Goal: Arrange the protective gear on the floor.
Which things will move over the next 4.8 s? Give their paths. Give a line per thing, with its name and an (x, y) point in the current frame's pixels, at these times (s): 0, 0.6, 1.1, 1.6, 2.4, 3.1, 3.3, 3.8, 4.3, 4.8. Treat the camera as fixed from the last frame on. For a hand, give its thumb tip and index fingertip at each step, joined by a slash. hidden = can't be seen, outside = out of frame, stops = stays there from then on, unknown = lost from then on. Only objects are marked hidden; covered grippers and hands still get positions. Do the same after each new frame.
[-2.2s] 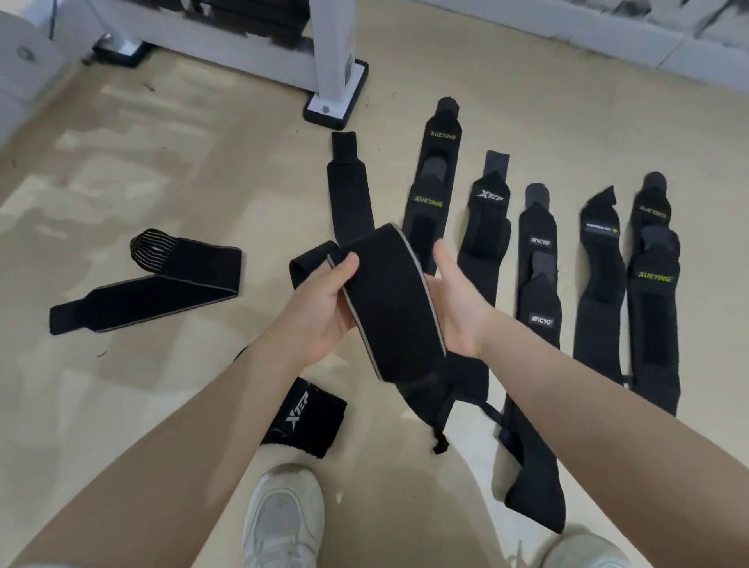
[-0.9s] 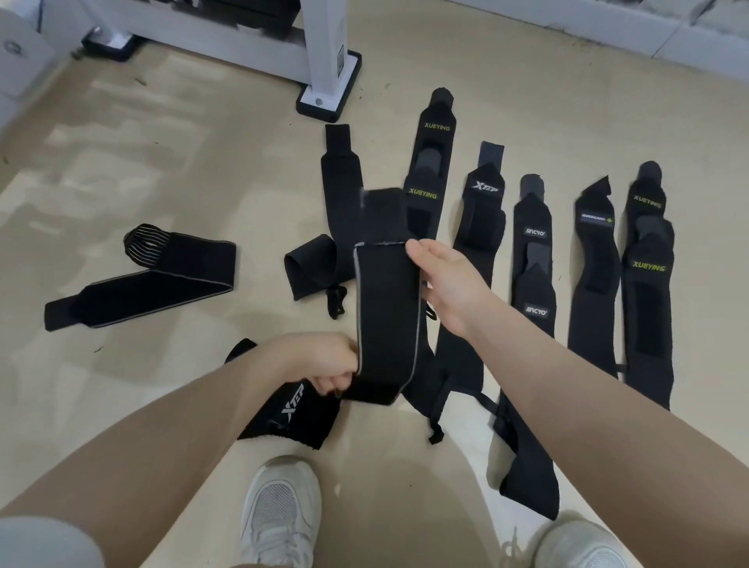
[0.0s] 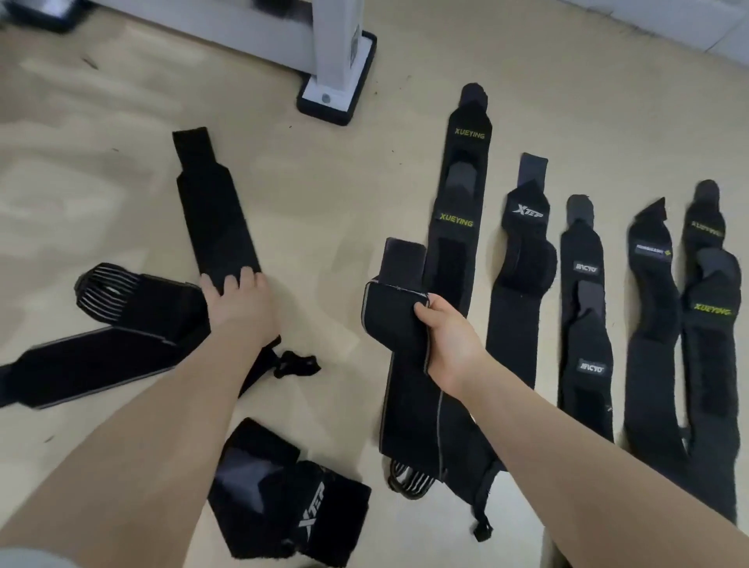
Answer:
black wrist wrap with gray trim and striped end: (410, 375) (383, 275) (378, 274) (372, 278) (362, 292) stops
black BOKEERSI wrist wrap: (228, 258) (227, 275) stops
black XTEP wrist wrap: (287, 498) (287, 498) (287, 498) (287, 498) (291, 514) (473, 465) (488, 451) (512, 491) (529, 468) (541, 455)
left hand: (263, 311)/(256, 270) (349, 251)/(351, 231) (407, 360)/(384, 287) (362, 344)/(364, 292) (320, 491)/(317, 477) (503, 443)/(462, 488) (495, 433)/(431, 455) (447, 513)/(440, 529) (548, 401)/(562, 377) (586, 388)/(569, 392)
right hand: (412, 310)/(399, 300) (418, 147)/(404, 145) (391, 306)/(384, 272) (382, 310)/(373, 284) (333, 484)/(332, 461) (584, 403)/(580, 406) (605, 401)/(603, 407) (668, 384)/(671, 417) (598, 420)/(587, 404) (620, 385)/(602, 373)

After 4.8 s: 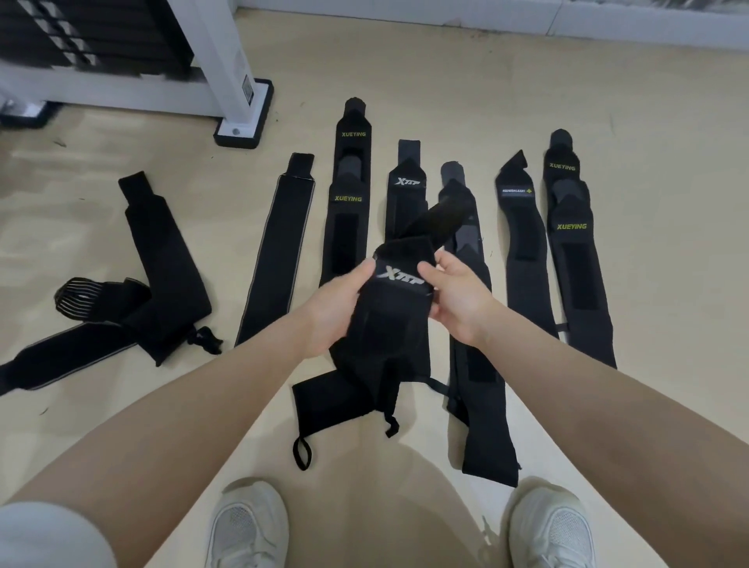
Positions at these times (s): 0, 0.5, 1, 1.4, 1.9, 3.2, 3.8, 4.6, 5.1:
black XTEP wrist wrap: (389, 334) (443, 327) (417, 308) (410, 303) (411, 300) (410, 304) (413, 321) (407, 326) (391, 328)
left hand: (380, 264)/(392, 280) (453, 316)/(466, 333) (417, 298)/(420, 294) (408, 306)/(414, 296) (413, 312)/(412, 300) (408, 326)/(407, 334) (410, 350)/(412, 355) (384, 413)/(378, 379) (344, 361)/(343, 351)
right hand: (417, 263)/(407, 259) (444, 239)/(436, 239) (414, 221)/(416, 221) (397, 227)/(410, 212) (403, 212)/(408, 212) (415, 226)/(407, 213) (428, 377)/(423, 362) (426, 360)/(403, 341) (357, 308)/(356, 311)

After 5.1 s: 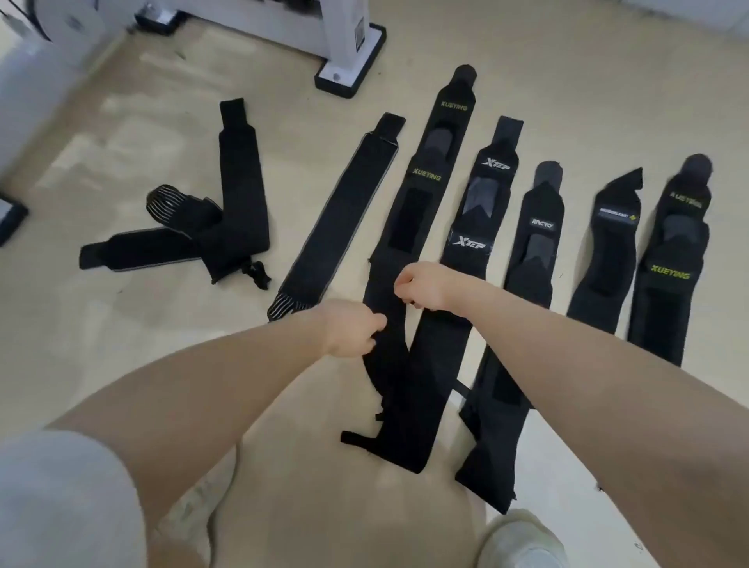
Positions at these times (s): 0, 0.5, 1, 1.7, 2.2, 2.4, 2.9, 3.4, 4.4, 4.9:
black wrist wrap with gray trim and striped end: (337, 220) (337, 220) (337, 220) (337, 220) (337, 220) (337, 220) (337, 220) (337, 220) (367, 158) (358, 141)
black wrist wrap with gray trim and striped end: (164, 242) (174, 249) (196, 257) (278, 234) (305, 252) (313, 258) (335, 269) (322, 308) (354, 315) (345, 313)
left hand: (372, 335)/(374, 325) (191, 243)/(191, 212) (192, 248)/(193, 231) (114, 143)/(90, 154) (209, 204)/(229, 193) (220, 248)/(245, 214) (275, 179)/(297, 217) (255, 294)/(283, 312) (344, 229)/(369, 167) (341, 230)/(369, 169)
right hand: (400, 289)/(398, 291) (269, 243)/(273, 249) (248, 258)/(252, 266) (179, 197)/(186, 218) (216, 228)/(230, 191) (229, 199)/(222, 203) (300, 180)/(295, 188) (352, 186)/(354, 198) (385, 130)/(403, 137) (363, 124)/(368, 129)

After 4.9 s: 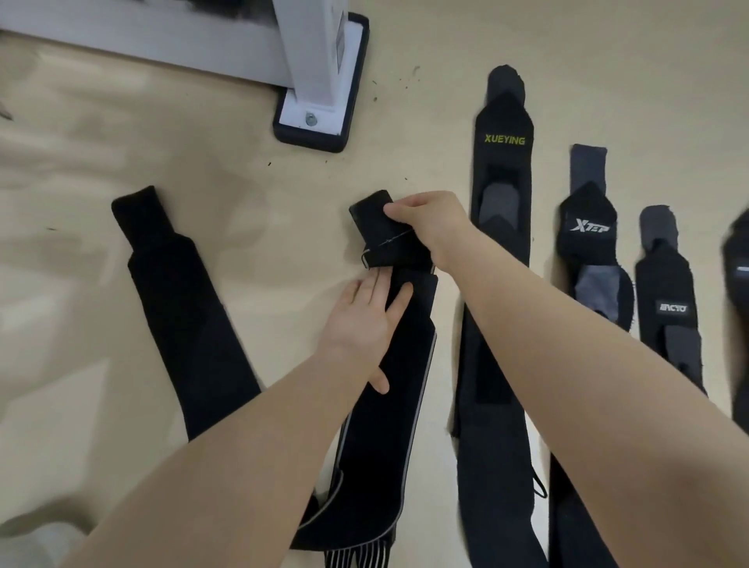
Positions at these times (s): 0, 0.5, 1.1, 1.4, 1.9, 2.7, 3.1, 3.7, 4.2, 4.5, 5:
black wrist wrap with gray trim and striped end: (398, 252) (405, 249) (388, 265) stops
black wrist wrap with gray trim and striped end: (380, 427) (381, 429) (379, 484) (362, 538) (393, 429) (387, 408) (379, 474) (385, 525) (384, 505) (382, 479) (370, 486)
left hand: (387, 381)/(406, 272) (385, 381)/(405, 273) (392, 381)/(385, 263) (444, 397)/(452, 353) (404, 390)/(413, 396) (409, 423)/(405, 424) (384, 558)/(407, 544) outside outside/(355, 514) (346, 550)/(377, 489) (312, 484)/(341, 449)
right hand: (385, 205)/(390, 208) (425, 248)/(431, 219) (439, 332)/(423, 329) (435, 338)/(423, 341) (413, 281)/(399, 266) (398, 279)/(397, 249) (409, 295)/(401, 242) (387, 440)/(393, 390) (360, 456)/(373, 355) (358, 461)/(373, 338) (330, 406)/(338, 352)

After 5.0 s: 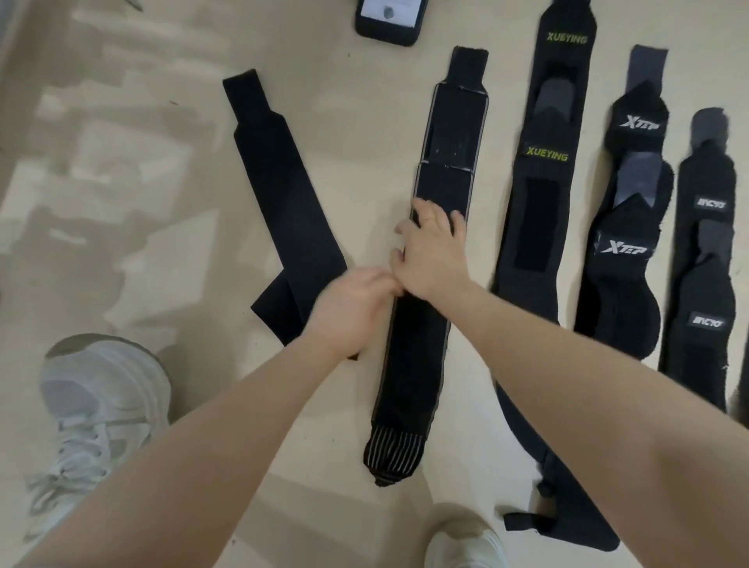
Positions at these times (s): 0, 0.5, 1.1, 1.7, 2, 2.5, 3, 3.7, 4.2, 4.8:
black BOKEERSI wrist wrap: (298, 228) (305, 241) (355, 294) (307, 350) (295, 364) (304, 364) (311, 381) (343, 387) (486, 493) (656, 518)
left hand: (382, 291)/(402, 277) (289, 240)/(298, 255) (237, 176)/(322, 206) (272, 325)/(282, 299) (239, 478)/(277, 427) (219, 302)/(248, 286) (182, 267)/(264, 289) (314, 408)/(339, 430) outside outside
right hand: (394, 251)/(402, 213) (317, 264)/(305, 251) (389, 310)/(358, 290) (352, 388)/(334, 394) (322, 292)/(292, 300) (303, 395)/(312, 364) (276, 354)/(266, 353) (315, 355)/(306, 312) (560, 409)/(560, 370) outside

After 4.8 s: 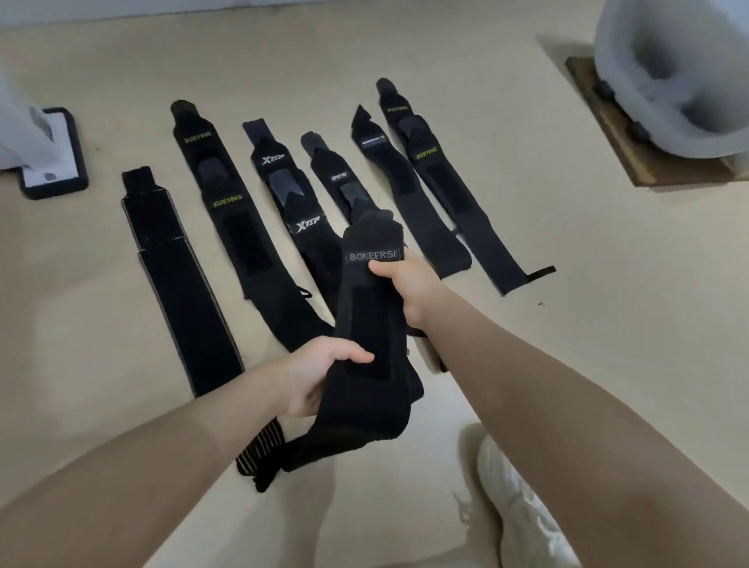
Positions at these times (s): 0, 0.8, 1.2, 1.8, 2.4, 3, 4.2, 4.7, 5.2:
black BOKEERSI wrist wrap: (372, 340) (492, 275) (464, 286) (445, 252) (433, 256) (437, 258) (435, 265) stops
left hand: (377, 360)/(393, 361) (548, 256)/(550, 280) (505, 280)/(494, 306) (400, 191)/(395, 170) (390, 200)/(382, 157) (393, 166)/(383, 155) (395, 168)/(383, 152) (391, 168)/(380, 149) (453, 252)/(450, 241)
right hand: (368, 267)/(363, 252) (491, 195)/(476, 172) (457, 175)/(455, 169) (422, 151)/(427, 155) (390, 168)/(396, 168) (393, 142)/(388, 132) (360, 131)/(355, 117) (417, 215)/(412, 202) (485, 231)/(479, 236)

